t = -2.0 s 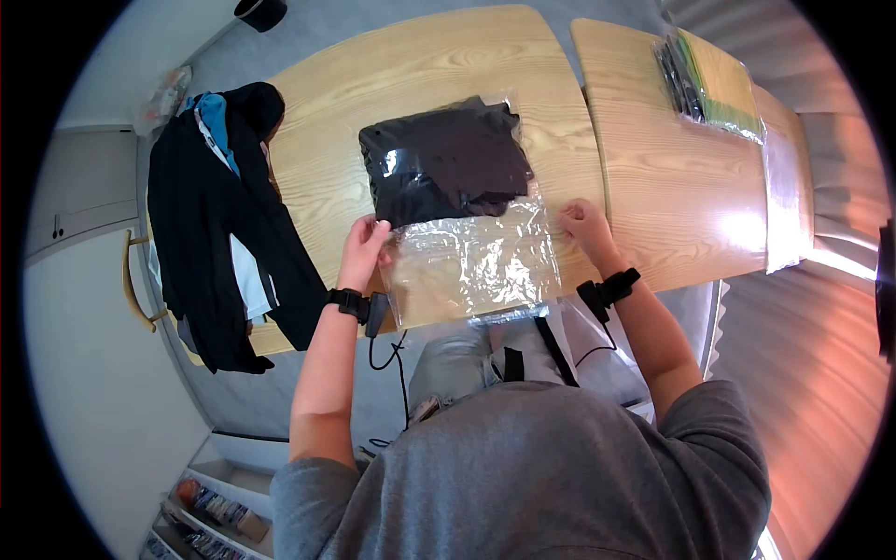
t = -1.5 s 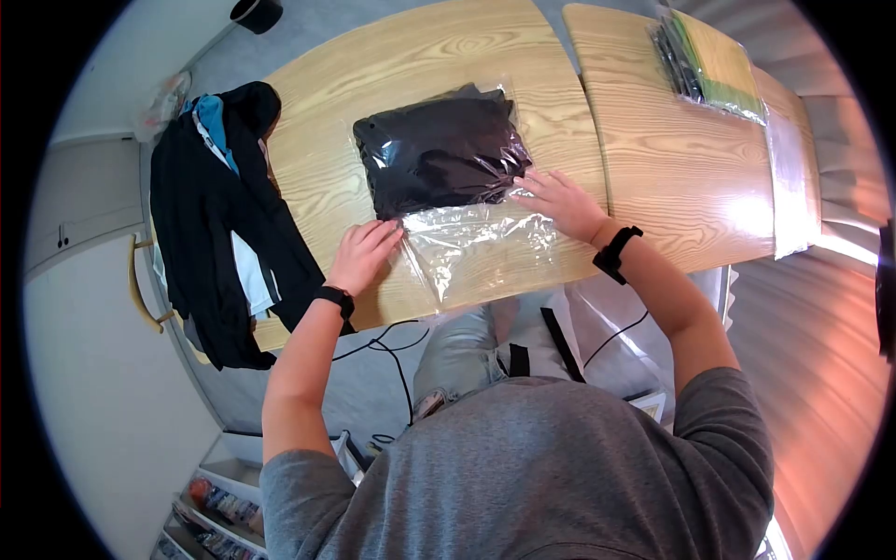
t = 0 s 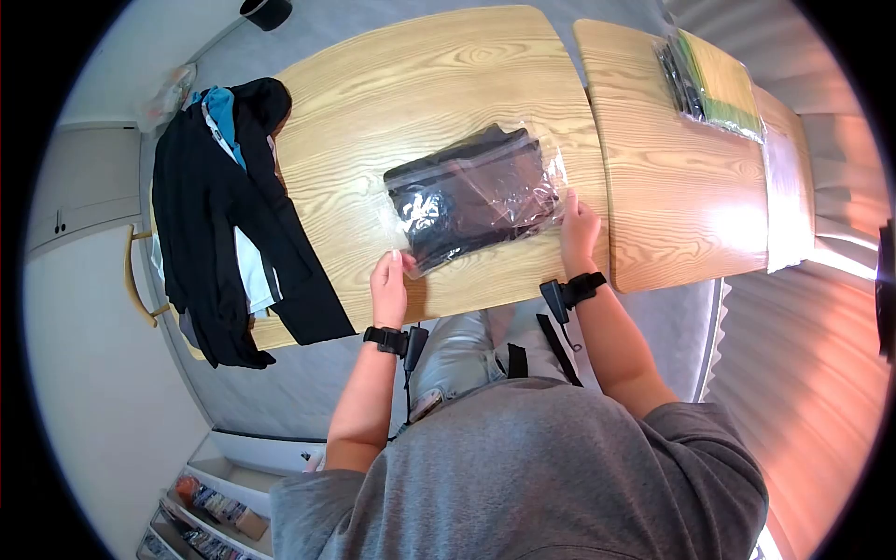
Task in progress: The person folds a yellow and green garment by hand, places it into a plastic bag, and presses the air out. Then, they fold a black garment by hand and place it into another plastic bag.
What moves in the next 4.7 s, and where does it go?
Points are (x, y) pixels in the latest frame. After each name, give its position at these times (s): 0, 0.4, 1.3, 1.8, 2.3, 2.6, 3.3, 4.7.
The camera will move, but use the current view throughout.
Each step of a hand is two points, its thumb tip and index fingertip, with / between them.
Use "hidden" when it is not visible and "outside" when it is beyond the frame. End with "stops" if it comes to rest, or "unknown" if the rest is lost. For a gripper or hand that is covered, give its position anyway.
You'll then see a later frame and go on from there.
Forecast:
dark folded garment in clear plastic bag: (472, 196) (471, 195) (467, 186) (463, 180) (459, 178) (460, 181) (459, 180) (467, 185)
left hand: (391, 248)/(407, 258) (390, 237)/(406, 253) (410, 232)/(410, 214) (465, 202)/(454, 159) (463, 203)/(453, 159) (465, 201)/(452, 158) (461, 202)/(451, 163) (449, 211)/(450, 178)
right hand: (570, 188)/(563, 216) (570, 176)/(559, 190) (451, 210)/(446, 177) (478, 195)/(462, 164) unknown

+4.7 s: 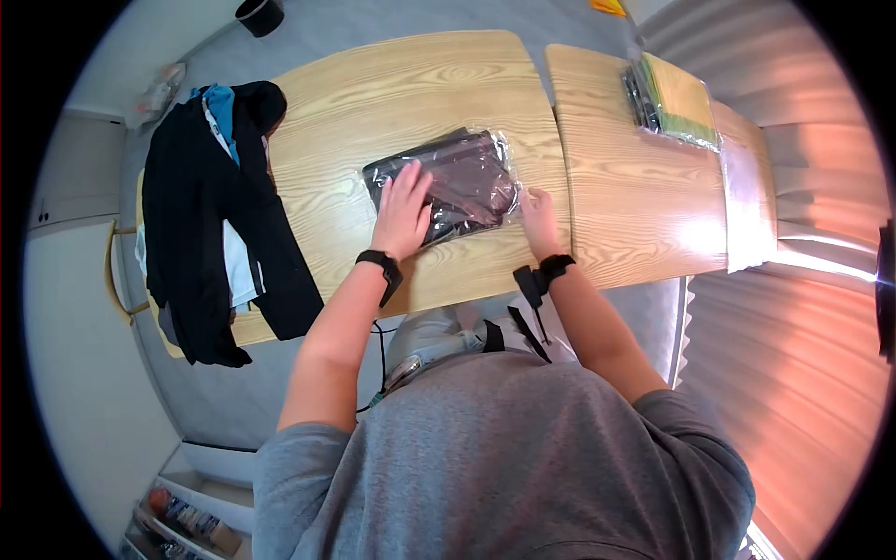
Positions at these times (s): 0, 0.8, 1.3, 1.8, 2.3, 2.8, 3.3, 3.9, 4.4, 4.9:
dark folded garment in clear plastic bag: (444, 188) (455, 194) (435, 195) (432, 175) (450, 207) stops
left hand: (428, 209)/(430, 179) (383, 232)/(393, 191) (374, 214)/(367, 183) (384, 210)/(371, 189) (392, 220)/(382, 227) (441, 194)/(445, 161) (439, 191)/(441, 156) (438, 188)/(441, 156) (441, 204)/(450, 173) (441, 203)/(450, 172)
right hand: (516, 190)/(521, 189) (538, 186)/(543, 162) (514, 193)/(519, 157) (499, 184)/(508, 166) (517, 199)/(530, 195) (449, 196)/(452, 164) (448, 191)/(448, 159) (447, 191)/(448, 157) (448, 217)/(451, 183) (447, 216)/(450, 186)

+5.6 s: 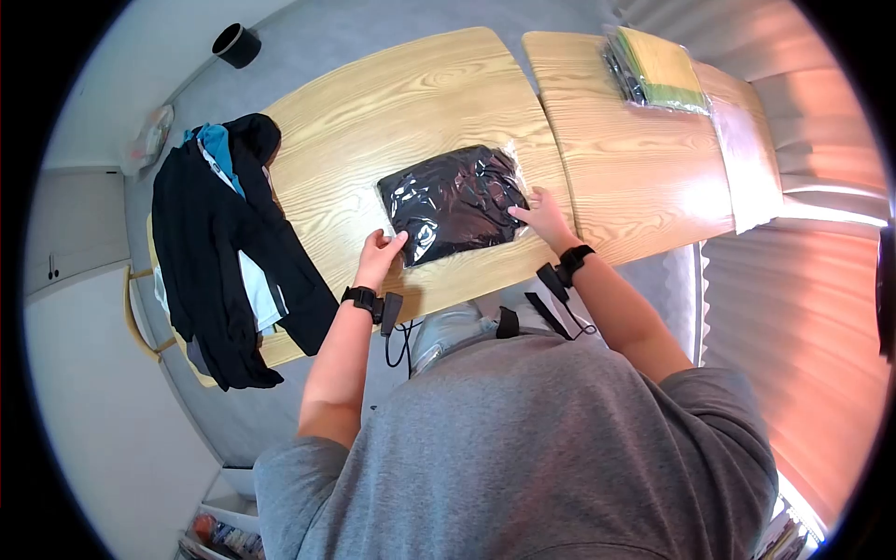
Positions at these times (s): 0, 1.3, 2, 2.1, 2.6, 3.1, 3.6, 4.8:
dark folded garment in clear plastic bag: (452, 203) (668, 70) (652, 63) (660, 61) stops
black long-sleeved shirt: (202, 234) (202, 234) (202, 234) (202, 234) (202, 234) (198, 265) (215, 240) (520, 312)
left hand: (402, 230)/(382, 227) (675, 78)/(659, 74) (619, 58)/(600, 59) (587, 60)/(569, 61) (313, 250)/(295, 260) (291, 260)/(281, 265) (452, 137)/(440, 144) outside/(253, 549)
right hand: (510, 207)/(534, 185) (733, 104)/(726, 93) (689, 87)/(695, 72) (698, 90)/(705, 76) (645, 220)/(642, 212) (614, 250)/(613, 234) (653, 274)/(652, 257) (613, 274)/(614, 254)

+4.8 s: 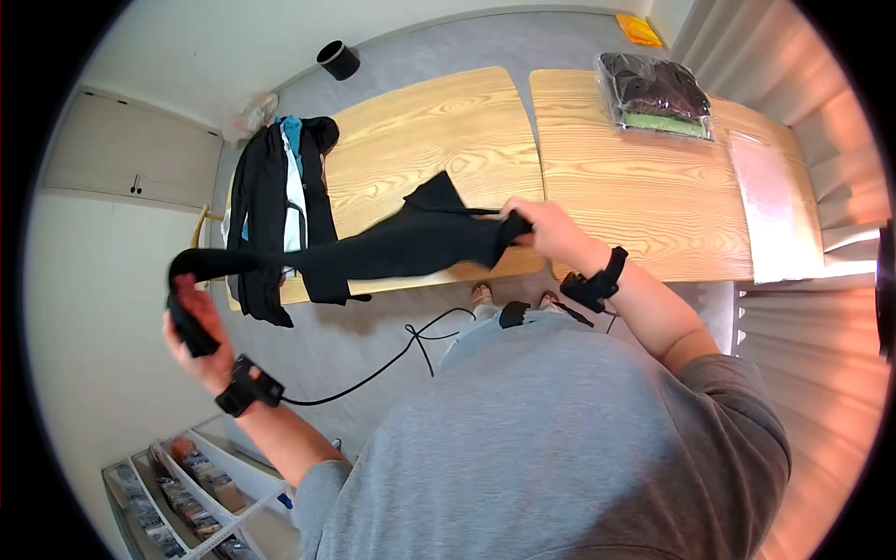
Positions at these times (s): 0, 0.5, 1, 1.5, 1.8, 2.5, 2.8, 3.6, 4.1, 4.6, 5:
black long-sleeved shirt: (406, 241) (406, 191) (462, 174) (462, 178) (458, 183) (444, 195) (440, 189) (450, 194) (455, 188) stops
left hand: (168, 312)/(178, 281) (254, 39)/(272, 29) (405, 217)/(410, 196) (407, 252)/(415, 236) (399, 247)/(403, 242) (371, 255)/(373, 247) (370, 225)/(369, 220) (433, 207)/(438, 201) (455, 169)/(458, 161) (454, 183)/(446, 177) (399, 200)/(400, 186)
right hand: (509, 237)/(503, 215) (484, 159)/(501, 153) (539, 210)/(543, 217) (543, 224)/(546, 234) (511, 234)/(512, 226) (513, 253)/(512, 258) (504, 186)/(505, 197) (487, 229)/(496, 219) (548, 191)/(546, 194) (531, 202)/(538, 197) (533, 204)/(538, 200)

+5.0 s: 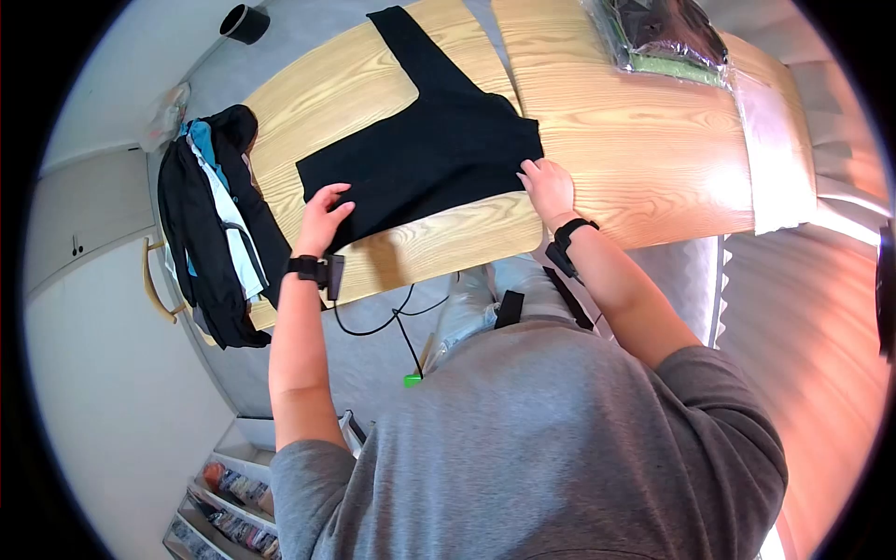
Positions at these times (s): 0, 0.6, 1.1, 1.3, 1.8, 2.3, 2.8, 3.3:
black long-sleeved shirt: (423, 161) (412, 164) (407, 166) (407, 166) (414, 164) (401, 164) (404, 165) (404, 182)
left hand: (352, 203)/(348, 184) (342, 234)/(343, 217) (330, 238)/(330, 229) (334, 243)/(336, 233) (355, 217)/(336, 196) (313, 199)/(297, 175) (320, 159)/(321, 143) (323, 205)/(332, 195)
right hand: (520, 173)/(527, 168) (521, 175)/(525, 168) (522, 175)/(525, 168) (521, 178)/(523, 170) (450, 180)/(451, 147) (471, 116)/(478, 94) (433, 68)/(442, 63) (469, 146)/(483, 141)

